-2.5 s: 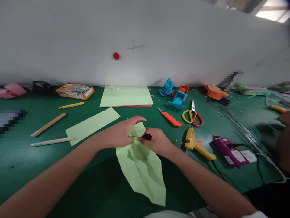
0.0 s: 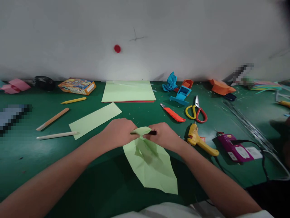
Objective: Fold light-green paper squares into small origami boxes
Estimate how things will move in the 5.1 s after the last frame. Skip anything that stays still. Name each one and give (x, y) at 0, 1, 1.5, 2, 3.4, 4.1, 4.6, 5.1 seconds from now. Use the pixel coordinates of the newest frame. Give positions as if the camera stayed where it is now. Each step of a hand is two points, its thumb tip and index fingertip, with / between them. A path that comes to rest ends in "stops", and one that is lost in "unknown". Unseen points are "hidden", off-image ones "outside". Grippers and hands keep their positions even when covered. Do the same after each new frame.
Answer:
light-green origami paper box: (149, 160) (151, 153) (151, 153) (149, 154) (143, 154) (145, 148) (149, 150) (147, 153)
left hand: (139, 134)/(129, 138) (146, 134)/(147, 120) (151, 150)/(147, 142) (142, 130)/(139, 119) (135, 129)/(140, 121) (135, 127)/(134, 128) (141, 131)/(140, 131) (143, 133)/(141, 133)
right hand: (146, 136)/(149, 140) (151, 131)/(152, 131) (152, 132)/(154, 133) (153, 134)/(155, 135) (151, 132)/(148, 131) (152, 128)/(151, 127) (151, 129)/(151, 129) (151, 132)/(149, 132)

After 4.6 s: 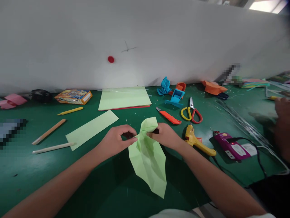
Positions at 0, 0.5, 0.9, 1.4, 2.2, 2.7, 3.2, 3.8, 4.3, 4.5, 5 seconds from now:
light-green origami paper box: (147, 156) (146, 159) (145, 161) (143, 163) (136, 171) (134, 170) (133, 173) (132, 171) (145, 176) (143, 178) (137, 177)
left hand: (138, 138)/(137, 137) (141, 139)/(139, 139) (140, 137)/(137, 138) (139, 140)/(136, 143) (138, 145)/(132, 146) (137, 143)/(135, 143) (135, 142)/(136, 143) (132, 140)/(139, 144) (135, 144)/(138, 146) (135, 145)/(138, 146) (133, 145)/(135, 145)
right hand: (149, 134)/(148, 134) (149, 138)/(146, 137) (147, 140)/(148, 139) (148, 139)/(151, 140) (147, 145)/(142, 145) (146, 145)/(144, 141) (147, 145)/(147, 142) (149, 146)/(147, 146) (150, 146)/(141, 149) (148, 147)/(141, 149) (144, 145)/(145, 149)

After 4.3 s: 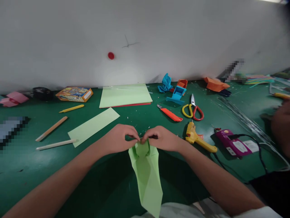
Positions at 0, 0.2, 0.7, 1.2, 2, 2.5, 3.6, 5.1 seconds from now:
light-green origami paper box: (146, 171) (144, 173) (138, 172) (133, 170) (135, 166) (130, 163) (130, 163) (143, 161)
left hand: (136, 141)/(139, 143) (136, 142)/(138, 142) (134, 141)/(136, 141) (129, 143)/(127, 144) (126, 139)/(121, 145) (124, 136)/(120, 143) (126, 135)/(124, 140) (124, 166)/(133, 140)
right hand: (150, 142)/(141, 145) (149, 144)/(142, 145) (144, 142)/(146, 145) (140, 140)/(139, 141) (142, 138)/(141, 144) (136, 135)/(138, 139) (138, 134)/(139, 138) (141, 146)/(133, 148)

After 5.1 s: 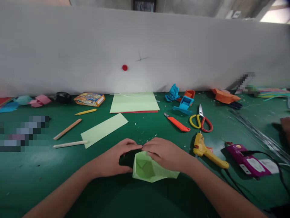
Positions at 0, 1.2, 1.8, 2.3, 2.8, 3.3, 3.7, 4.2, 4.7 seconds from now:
light-green origami paper box: (150, 168) (138, 137) (141, 141) (146, 144) (145, 147) (142, 154) (147, 160) (146, 165) (146, 158)
left hand: (131, 171)/(141, 146) (129, 150)/(127, 135) (135, 165)/(141, 149) (134, 165)/(144, 158) (134, 148)/(131, 133) (135, 149)/(136, 134) (143, 154)/(145, 141) (142, 156)/(148, 135) (136, 148)/(149, 132)
right hand: (148, 152)/(141, 153) (149, 151)/(145, 152) (150, 145)/(147, 135) (152, 142)/(149, 138) (153, 142)/(151, 142) (150, 150)/(142, 150) (150, 150)/(147, 150) (151, 150)/(149, 146) (153, 147)/(149, 146)

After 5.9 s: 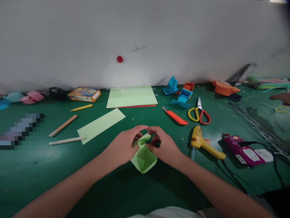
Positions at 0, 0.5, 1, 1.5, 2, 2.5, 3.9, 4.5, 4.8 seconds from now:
light-green origami paper box: (144, 155) (147, 157) (145, 155) (144, 157) (148, 146) (149, 137) (147, 142) (149, 142) (149, 143)
left hand: (136, 146)/(148, 128) (140, 147)/(151, 127) (137, 144)/(149, 128) (142, 145)/(139, 148) (142, 145)/(137, 144) (138, 134)/(139, 137) (134, 138)/(134, 137) (143, 140)/(142, 142) (142, 143)/(149, 144)
right hand: (148, 145)/(146, 131) (148, 146)/(145, 136) (148, 147)/(145, 142) (149, 147)/(150, 149) (154, 138)/(158, 140) (158, 132)/(164, 137) (155, 137)/(156, 138) (155, 137)/(156, 138) (155, 139)/(154, 140)

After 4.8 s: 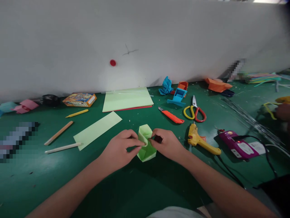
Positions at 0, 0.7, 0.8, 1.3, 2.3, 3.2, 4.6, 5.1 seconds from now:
light-green origami paper box: (146, 145) (144, 148) (144, 148) (144, 152) (144, 152) (142, 151) (143, 156) (146, 158)
left hand: (138, 145)/(145, 146) (138, 144)/(141, 142) (139, 143)/(137, 134) (141, 146)/(138, 148) (136, 148)/(137, 151) (140, 144)/(138, 144) (140, 147)/(141, 146) (137, 150)/(142, 152)
right hand: (152, 141)/(151, 142) (150, 145)/(149, 147) (149, 147)/(149, 148) (147, 148)/(148, 148) (149, 148)/(146, 148) (147, 145)/(149, 143) (150, 147)/(144, 150) (150, 149)/(147, 149)

